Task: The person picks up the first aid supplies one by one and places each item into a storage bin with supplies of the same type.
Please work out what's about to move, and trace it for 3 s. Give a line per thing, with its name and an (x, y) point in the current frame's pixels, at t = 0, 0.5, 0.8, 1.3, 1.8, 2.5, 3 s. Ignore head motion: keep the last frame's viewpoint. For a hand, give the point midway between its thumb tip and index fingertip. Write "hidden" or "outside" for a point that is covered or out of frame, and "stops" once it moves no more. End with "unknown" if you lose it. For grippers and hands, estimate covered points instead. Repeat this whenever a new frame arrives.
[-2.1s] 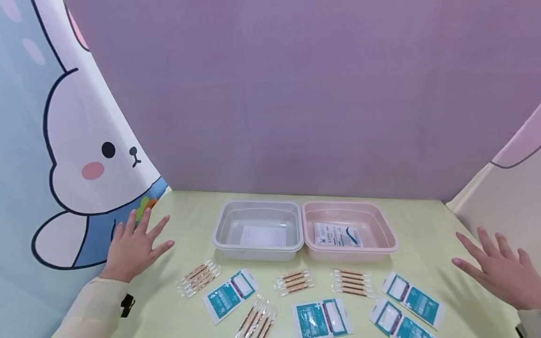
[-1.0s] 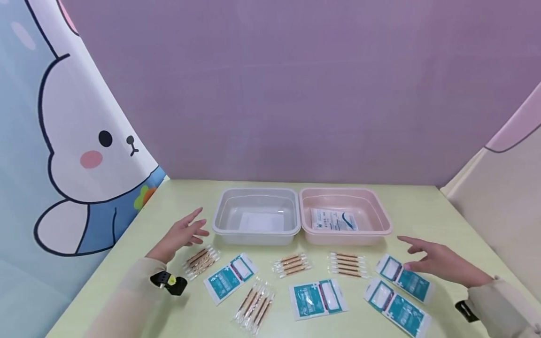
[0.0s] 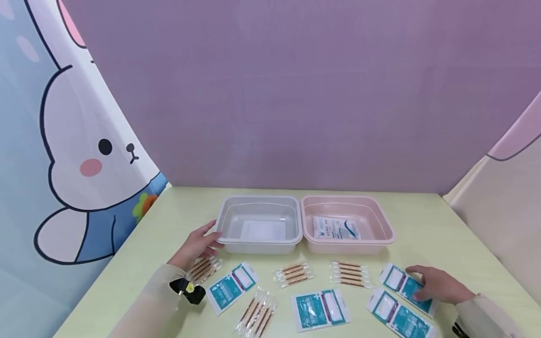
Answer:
teal and white bandage packet: (408, 289) (407, 287) (412, 282) (405, 255) (355, 227) (277, 204) (257, 214)
right hand: (407, 285) (409, 282) (415, 276) (409, 251) (359, 220) (283, 198) (260, 206)

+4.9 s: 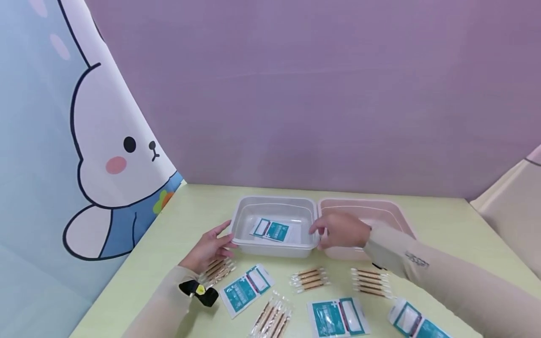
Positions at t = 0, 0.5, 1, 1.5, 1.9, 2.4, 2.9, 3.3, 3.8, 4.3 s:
teal and white bandage packet: (337, 317) (337, 317) (337, 317) (336, 316) (338, 318) (333, 297) (321, 262) (309, 230) (285, 212) (270, 208)
right hand: (312, 242) (331, 280) (339, 307) (341, 313) (342, 309) (339, 289) (328, 252) (317, 219) (295, 202) (280, 198)

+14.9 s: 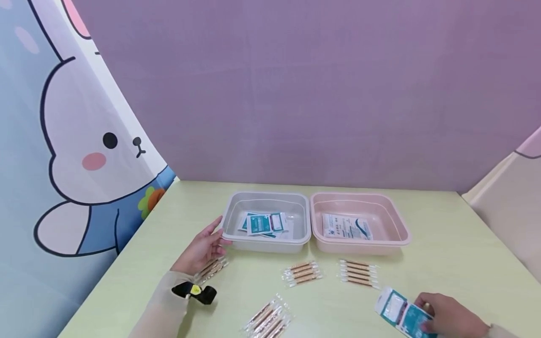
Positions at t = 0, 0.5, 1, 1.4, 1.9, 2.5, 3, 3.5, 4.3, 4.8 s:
teal and white bandage packet: (407, 316) (397, 307) (383, 298) (360, 274) (344, 263) (313, 241) (299, 231) (284, 221) (260, 204) (260, 213)
right hand: (415, 322) (405, 308) (394, 295) (371, 278) (355, 267) (323, 243) (310, 233) (294, 221) (268, 205) (267, 211)

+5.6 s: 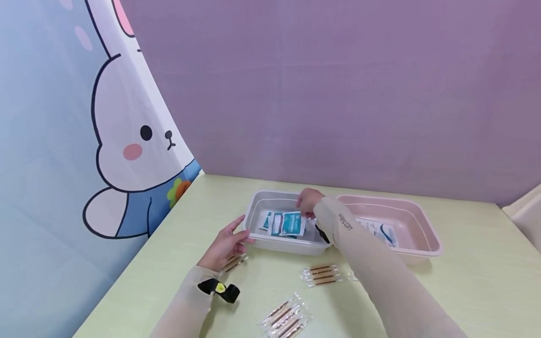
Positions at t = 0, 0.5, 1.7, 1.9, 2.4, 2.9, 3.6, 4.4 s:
clear pack of brown cotton swabs: (233, 262) (233, 262) (233, 262) (233, 262) (232, 262) (229, 254) (224, 219) (296, 193)
left hand: (246, 224) (240, 225) (217, 250) (218, 256) (218, 263) (215, 257) (211, 216) (282, 189)
right hand: (298, 212) (325, 210) (438, 241) (436, 241) (438, 244) stops

